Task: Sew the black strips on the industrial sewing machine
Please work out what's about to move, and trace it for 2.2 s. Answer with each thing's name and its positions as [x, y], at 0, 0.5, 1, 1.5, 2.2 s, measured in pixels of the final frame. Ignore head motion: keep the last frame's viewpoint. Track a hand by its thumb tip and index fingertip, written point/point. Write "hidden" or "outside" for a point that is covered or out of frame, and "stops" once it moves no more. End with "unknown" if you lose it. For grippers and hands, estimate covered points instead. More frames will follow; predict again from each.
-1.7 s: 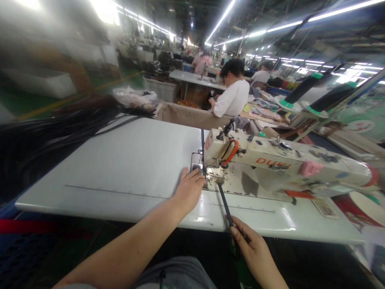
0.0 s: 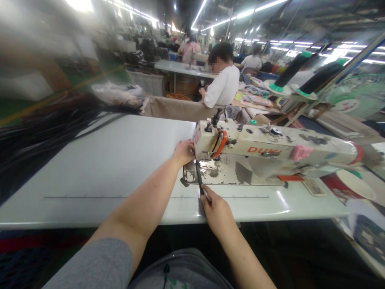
black strip: [195, 153] [192, 134] [178, 137] [155, 145] [146, 150]
small metal thread snips: [207, 196] [209, 193] [197, 190] [180, 186] [182, 186]
left hand: [195, 152]/[198, 146] [193, 148]/[194, 148] [180, 146]/[177, 150] [160, 172]/[159, 172] [146, 184]/[151, 185]
right hand: [204, 195]/[201, 184] [205, 191]/[203, 180] [196, 194]/[194, 190] [177, 181]/[174, 189] [171, 189]/[180, 193]

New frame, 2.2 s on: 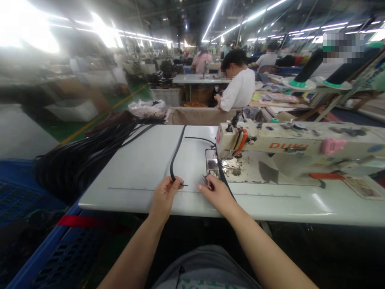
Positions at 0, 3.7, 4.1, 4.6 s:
black strip: [221, 169] [224, 181] [224, 176] [220, 163]
small metal thread snips: [208, 182] [224, 196] [227, 196] [228, 197]
left hand: [178, 179]/[181, 181] [218, 182]/[223, 174] [219, 183]/[221, 172] [217, 176]/[220, 168]
right hand: [198, 184]/[206, 189] [229, 193]/[223, 180] [227, 193]/[225, 184] [228, 194]/[224, 186]

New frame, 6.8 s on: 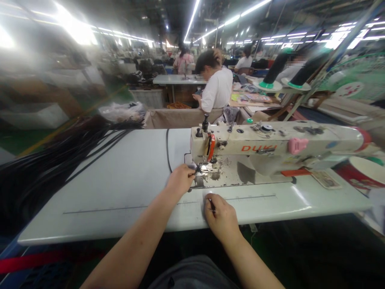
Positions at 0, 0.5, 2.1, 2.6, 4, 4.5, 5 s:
black strip: [168, 149] [175, 155] [197, 208] [195, 209] [202, 217] [205, 202] [206, 200]
black strip: hidden hidden hidden outside [358, 254] [311, 208] [270, 210]
small metal thread snips: [212, 206] [213, 206] hidden [334, 271] [304, 246] hidden hidden
left hand: [192, 175]/[195, 174] [199, 181]/[199, 180] [205, 196]/[203, 189] [202, 195]/[201, 187] [200, 195]/[203, 188] [191, 190]/[204, 182] [193, 189]/[205, 182]

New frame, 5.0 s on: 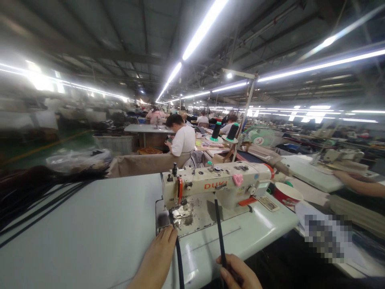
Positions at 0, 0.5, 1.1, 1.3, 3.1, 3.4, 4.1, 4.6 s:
black strip: [179, 257] [177, 238] [172, 219] [171, 218] hidden hidden [165, 200] [155, 184]
black strip: [235, 242] [204, 257] [214, 265] [208, 257] [174, 239] [175, 235] [174, 234] [173, 229]
small metal thread snips: hidden outside outside outside [187, 263] [187, 258] [185, 253] [186, 246]
left hand: [164, 245]/[177, 231] [165, 241]/[178, 230] [170, 239]/[177, 230] [168, 241]/[177, 232] unknown

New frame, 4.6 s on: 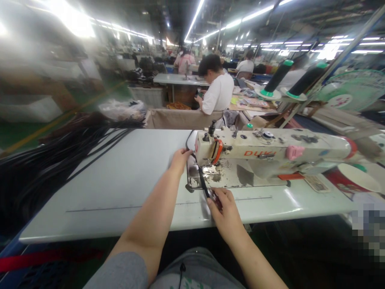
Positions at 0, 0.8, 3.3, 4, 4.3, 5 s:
black strip: [188, 141] [159, 156] hidden hidden hidden hidden
black strip: [203, 183] [200, 173] [200, 170] [201, 180] [204, 191] [201, 180]
small metal thread snips: [215, 199] [182, 183] [206, 197] [205, 199] [213, 197] [218, 196]
left hand: [192, 151]/[191, 153] [168, 178]/[165, 178] unknown
right hand: [210, 198]/[210, 190] [182, 178]/[179, 187] [204, 193]/[203, 181] [205, 197]/[205, 184] [207, 192]/[206, 189] [210, 193]/[207, 194]

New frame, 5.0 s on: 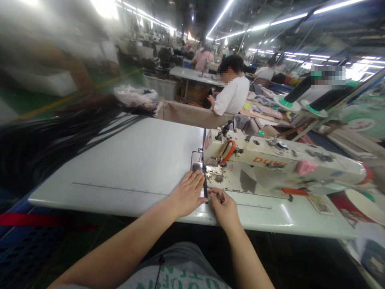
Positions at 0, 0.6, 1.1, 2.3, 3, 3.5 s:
black strip: [205, 178] [204, 173] [203, 168] [187, 139] [181, 143] [183, 149]
left hand: [208, 199]/[204, 178] [206, 194]/[205, 178] [205, 187]/[206, 174] [202, 162]/[203, 160] [196, 170]/[198, 170] [199, 177]/[200, 176]

